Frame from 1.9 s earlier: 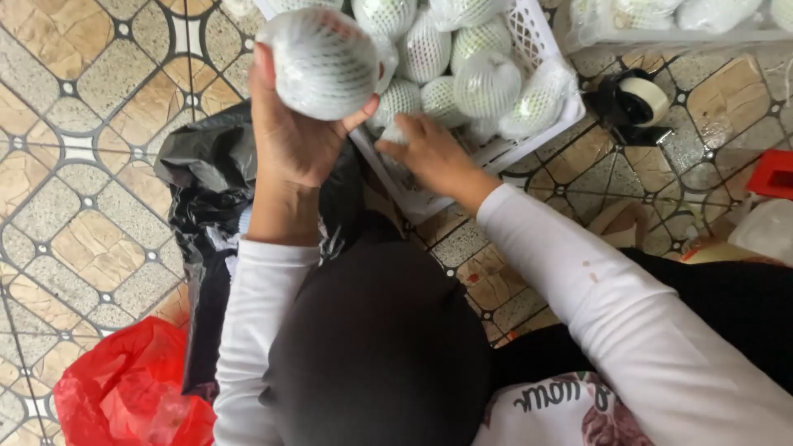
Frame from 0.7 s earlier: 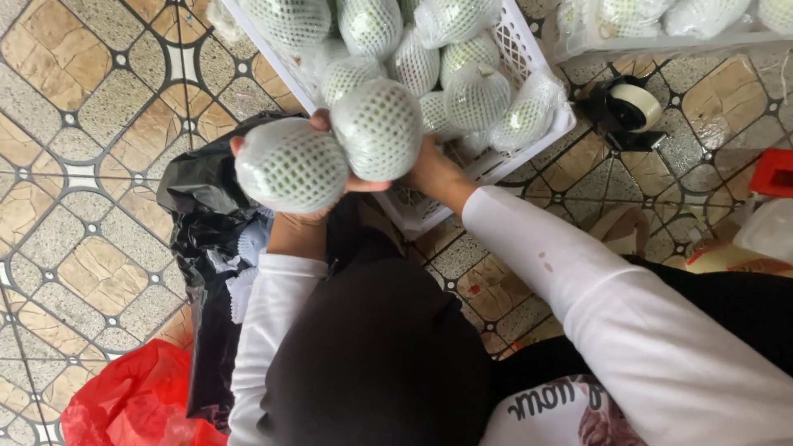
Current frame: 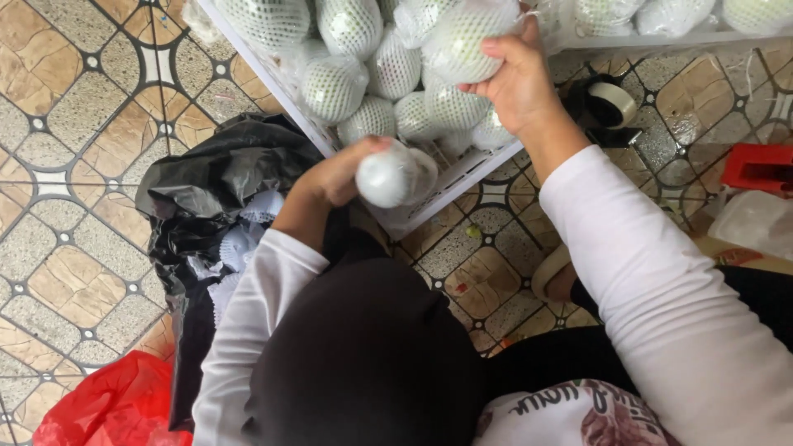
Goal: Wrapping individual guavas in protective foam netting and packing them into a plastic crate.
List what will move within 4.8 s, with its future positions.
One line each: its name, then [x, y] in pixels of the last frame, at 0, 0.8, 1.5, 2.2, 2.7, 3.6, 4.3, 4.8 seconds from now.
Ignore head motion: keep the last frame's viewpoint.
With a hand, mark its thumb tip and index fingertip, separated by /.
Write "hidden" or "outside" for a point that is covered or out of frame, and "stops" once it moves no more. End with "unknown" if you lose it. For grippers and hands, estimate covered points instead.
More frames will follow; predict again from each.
guava in white foam net and tight plastic wrap: [387, 177] [400, 187] stops
netted guava in clear plastic bag: [468, 41] [431, 67] outside outside outside outside outside outside
left hand: [387, 142]/[399, 153] [335, 45]/[423, 48] outside outside [755, 49]/outside [766, 48]/outside outside outside
right hand: [488, 46]/[504, 27] [465, 98]/[468, 7] outside outside outside outside outside [735, 243]/outside

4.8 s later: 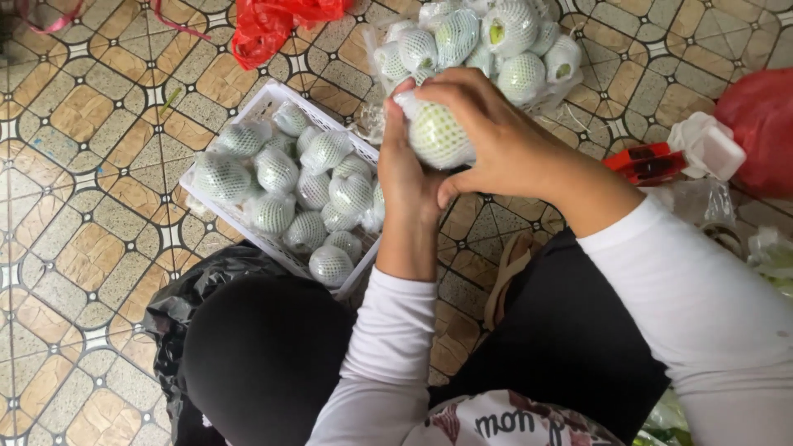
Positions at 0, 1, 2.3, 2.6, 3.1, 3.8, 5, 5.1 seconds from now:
netted guava in clear plastic bag: [442, 131] [469, 113] [502, 76] [490, 77] [508, 81] [518, 82] [507, 98] [500, 106]
left hand: [387, 99]/[413, 86] [404, 97]/[428, 112] [453, 121]/[455, 114] [448, 107]/[452, 127] [464, 111]/[455, 112] [483, 115]/[485, 103] [483, 141]/[455, 112] [483, 139]/[469, 78]
right hand: [447, 199]/[423, 96] [474, 165]/[451, 80] [510, 52]/[495, 40] [540, 67]/[483, 50] [508, 56]/[485, 75] [517, 55]/[492, 74] [515, 68]/[476, 89] [507, 75]/[470, 101]

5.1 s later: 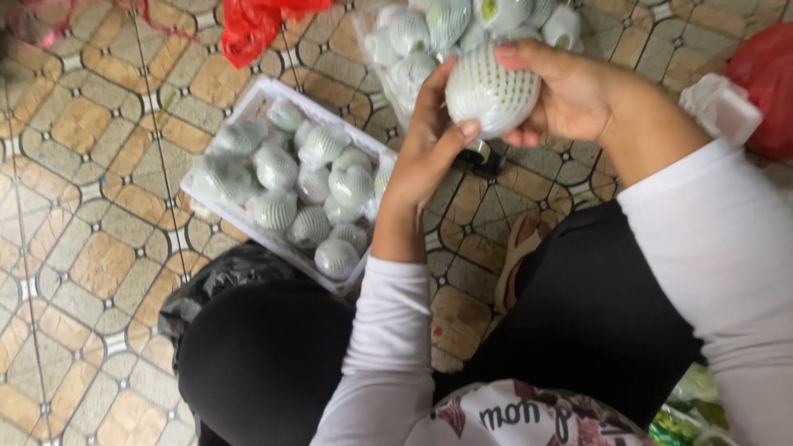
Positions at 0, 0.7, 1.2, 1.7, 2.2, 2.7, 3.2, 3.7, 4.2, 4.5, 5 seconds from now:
netted guava in clear plastic bag: [492, 90] [461, 125] [416, 121] [423, 131] [419, 125] [442, 113] [435, 91] [438, 87] [430, 97] [454, 97] [466, 88]
left hand: [476, 127]/[458, 63] [437, 127]/[459, 121] [385, 131]/[426, 115] [386, 134]/[433, 121] [387, 133]/[431, 118] [430, 115]/[429, 91] [458, 107]/[408, 78] [441, 115]/[409, 72] [454, 110]/[405, 78] [446, 101]/[433, 69] [490, 118]/[373, 37]
right hand: [496, 57]/[461, 87] [504, 90]/[503, 117] [493, 167]/[495, 174] [510, 170]/[511, 173] [507, 189]/[507, 192] [515, 168]/[523, 176] [464, 124]/[458, 127] [459, 120]/[456, 123] [457, 125]/[472, 134] [486, 133]/[484, 119] [484, 137]/[470, 45]

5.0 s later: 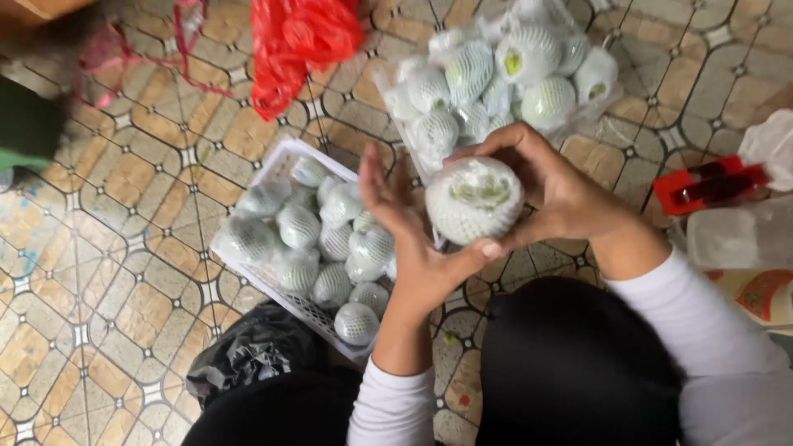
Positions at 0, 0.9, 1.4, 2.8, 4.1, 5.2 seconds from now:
netted guava in clear plastic bag: [473, 201] [416, 207] [411, 210] [447, 230] [485, 176] [537, 185]
left hand: [497, 249]/[370, 159] [467, 228]/[370, 187] [460, 231]/[373, 187] [384, 203]/[414, 184] [437, 219]/[464, 227] [503, 234]/[516, 235]
right hand: [495, 253]/[477, 157] [465, 211]/[465, 176] [441, 244]/[436, 139] [465, 277]/[410, 202] [491, 215]/[470, 127] [556, 86]/[542, 189]

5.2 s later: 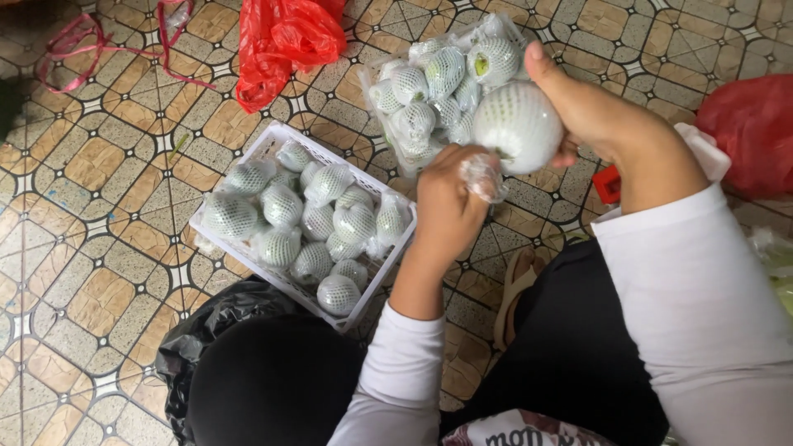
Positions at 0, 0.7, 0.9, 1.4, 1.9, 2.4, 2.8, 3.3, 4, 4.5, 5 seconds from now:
netted guava in clear plastic bag: [517, 126] [503, 124] [498, 126] [512, 131] [506, 142] [508, 136] [509, 130] [496, 171] [379, 150] [384, 158] [390, 159]
left hand: [491, 164]/[500, 170] [466, 141]/[456, 140] [458, 137]/[445, 137] [478, 161]/[479, 146] [481, 176]/[468, 169] [483, 165]/[476, 153] [476, 154]/[475, 145] [493, 203]/[465, 114] [350, 161]/[378, 134] [359, 164]/[384, 147] [364, 165]/[390, 148]
right hand: [532, 43]/[518, 140] [499, 63]/[477, 117] [492, 66]/[472, 118] [499, 76]/[482, 114] [488, 93]/[473, 125] [495, 83]/[477, 119] [497, 74]/[477, 112] [489, 85]/[457, 119] [502, 200]/[499, 198] [484, 220]/[486, 223] [499, 225]/[497, 229]

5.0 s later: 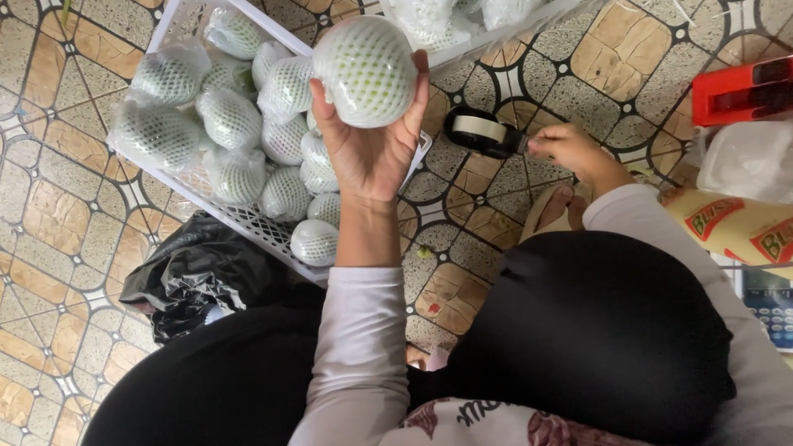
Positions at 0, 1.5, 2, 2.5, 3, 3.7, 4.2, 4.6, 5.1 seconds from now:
netted guava in clear plastic bag: [364, 71] [468, 91] [468, 92] [467, 93] [468, 96] [470, 95] [510, 143] [512, 144] [505, 145]
black tape dispenser with tape roll: [484, 133] [484, 154] [484, 154] [484, 154] [484, 154] [484, 154] hidden hidden hidden
left hand: [315, 93]/[367, 42] [476, 98]/[455, 43] [482, 97]/[452, 48] [479, 95]/[450, 50] [481, 96]/[451, 52] [485, 97]/[454, 51] [526, 188]/[529, 73] [530, 194]/[531, 81] [525, 185]/[531, 69]
right hand: [530, 145]/[527, 149] [559, 60]/[554, 66] [551, 79]/[560, 70] [556, 91]/[535, 69] [543, 101]/[533, 88] [565, 88]/[546, 85] [559, 92]/[532, 75] [559, 100]/[533, 74] [590, 68]/[552, 10]

